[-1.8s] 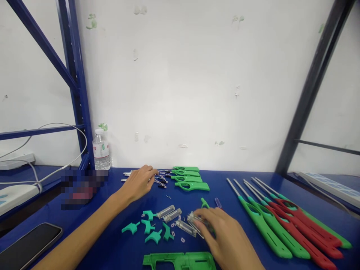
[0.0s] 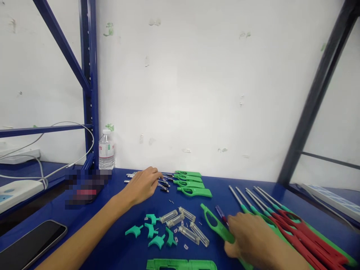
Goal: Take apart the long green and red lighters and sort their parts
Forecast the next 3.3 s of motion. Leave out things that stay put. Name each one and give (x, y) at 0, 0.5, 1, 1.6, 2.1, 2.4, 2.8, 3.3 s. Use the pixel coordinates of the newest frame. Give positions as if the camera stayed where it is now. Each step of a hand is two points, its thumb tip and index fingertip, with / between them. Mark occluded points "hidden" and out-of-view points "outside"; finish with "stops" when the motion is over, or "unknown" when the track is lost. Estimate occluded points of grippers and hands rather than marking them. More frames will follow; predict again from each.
green lighter casing cover half: (207, 245) (183, 268) (184, 268) (185, 269) (188, 269) outside (191, 266) (202, 203)
green lighter casing base half: (182, 265) (182, 265) (182, 265) (182, 265) outside outside (190, 269) (201, 206)

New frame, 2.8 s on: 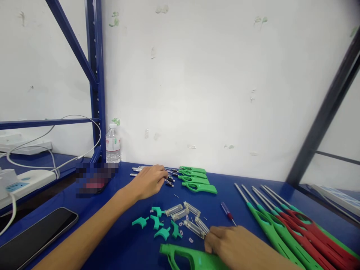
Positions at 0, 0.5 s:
green lighter casing cover half: (195, 258) (206, 199)
green lighter casing base half: (195, 262) (206, 202)
right hand: (216, 259)/(210, 254) (211, 204)/(211, 198)

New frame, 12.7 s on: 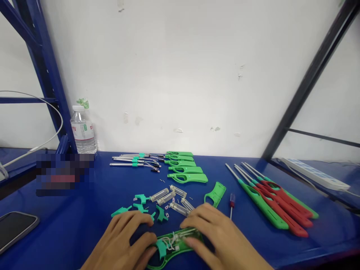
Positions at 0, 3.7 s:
teal plastic trigger: (161, 248) (153, 218)
left hand: (152, 242)/(156, 240) (160, 226)/(165, 232)

